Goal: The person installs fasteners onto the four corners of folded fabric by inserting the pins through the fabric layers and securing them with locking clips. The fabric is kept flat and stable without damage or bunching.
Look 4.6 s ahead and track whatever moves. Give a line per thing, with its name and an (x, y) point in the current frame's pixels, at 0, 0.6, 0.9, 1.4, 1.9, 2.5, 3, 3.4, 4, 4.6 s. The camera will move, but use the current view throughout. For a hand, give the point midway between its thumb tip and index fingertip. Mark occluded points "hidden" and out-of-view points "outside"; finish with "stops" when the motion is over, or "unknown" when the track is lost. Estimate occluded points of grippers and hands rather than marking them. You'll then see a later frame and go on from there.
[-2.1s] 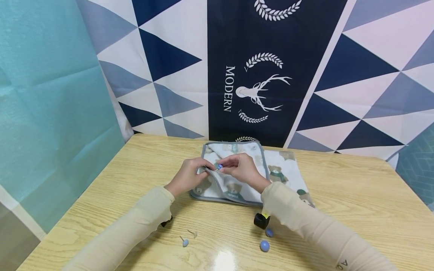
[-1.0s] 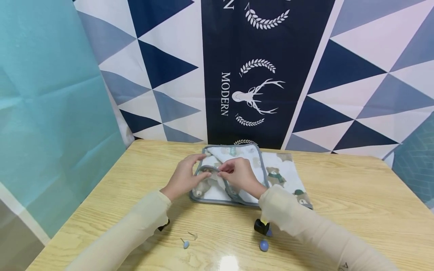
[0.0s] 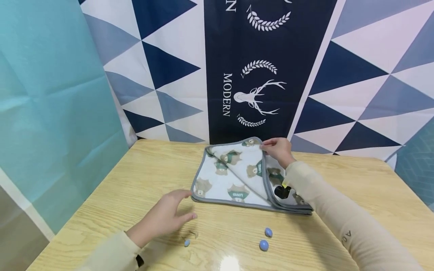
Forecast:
fastener pin with pale blue head: (186, 243) (188, 243) (188, 243) (185, 240) (189, 230) (198, 182) hidden hidden hidden hidden
left hand: (202, 203) (198, 249) (196, 249) (195, 244) (196, 229) (206, 183) (215, 172) (217, 168) (219, 167) (217, 165)
right hand: (269, 146) (260, 153) (238, 173) (224, 200) (217, 195) (217, 169) (220, 164) stops

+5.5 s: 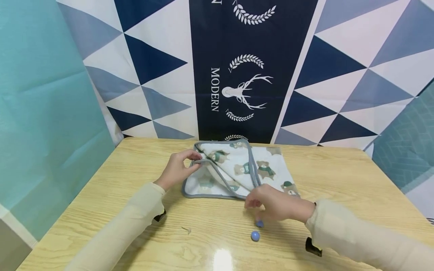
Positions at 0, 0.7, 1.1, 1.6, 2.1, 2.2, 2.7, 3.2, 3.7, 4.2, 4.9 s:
blue round locking clip: (260, 223) (258, 221) (257, 220) (256, 214) (241, 175) (236, 170) (219, 159) (213, 156) stops
right hand: (257, 212) (262, 222) (261, 221) (261, 216) (246, 177) (241, 172) (224, 160) (218, 156) stops

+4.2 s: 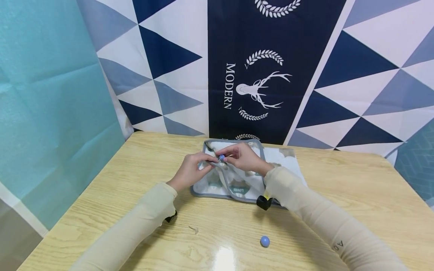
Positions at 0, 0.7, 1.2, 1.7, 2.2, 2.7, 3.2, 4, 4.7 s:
left hand: (223, 164) (223, 165) (224, 166) (221, 162) (220, 162) (215, 166) (209, 211) (206, 238) (201, 199)
right hand: (227, 157) (228, 158) (228, 158) (227, 161) (227, 159) (230, 164) (250, 148) (259, 150) (213, 194)

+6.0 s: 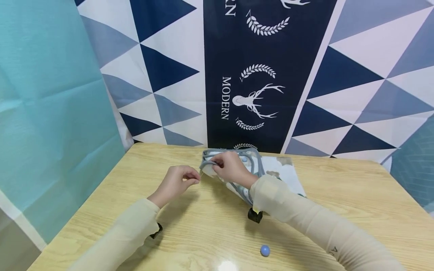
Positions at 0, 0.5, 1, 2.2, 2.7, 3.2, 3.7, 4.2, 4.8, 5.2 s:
blue round locking clip: (265, 251) (265, 251) (265, 251) (265, 251) (265, 251) (268, 244) (243, 189) (223, 167) stops
fastener pin with clear head: (200, 179) (209, 174) hidden hidden hidden hidden hidden hidden hidden hidden
left hand: (207, 181) (215, 175) (219, 173) (219, 173) (218, 176) (217, 177) (217, 176) (220, 174) stops
right hand: (217, 165) (218, 163) (221, 165) (223, 176) (265, 236) (278, 248) (250, 193) (230, 169) (230, 167) (231, 165)

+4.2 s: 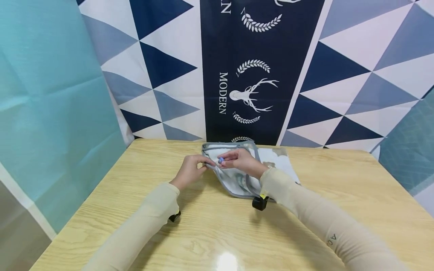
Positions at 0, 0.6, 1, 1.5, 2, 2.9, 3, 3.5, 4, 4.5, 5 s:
blue round locking clip: (221, 160) (221, 158) (221, 157) (221, 157) (220, 158) (219, 158) (218, 159) (215, 161) (203, 177) (204, 183) (204, 183)
left hand: (218, 166) (220, 165) (220, 165) (220, 164) (220, 164) (220, 165) (220, 164) (217, 164) (204, 179) (201, 189) (235, 160)
right hand: (228, 161) (227, 159) (228, 157) (227, 158) (226, 158) (225, 159) (225, 159) (229, 159) (282, 170) (288, 182) (288, 183)

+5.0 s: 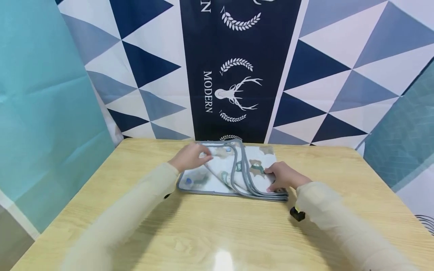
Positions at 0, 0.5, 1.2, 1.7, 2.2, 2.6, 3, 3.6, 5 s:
left hand: (219, 158) (237, 146) (208, 165) (185, 179) (215, 155) (241, 142) (247, 144) (237, 146) (214, 152)

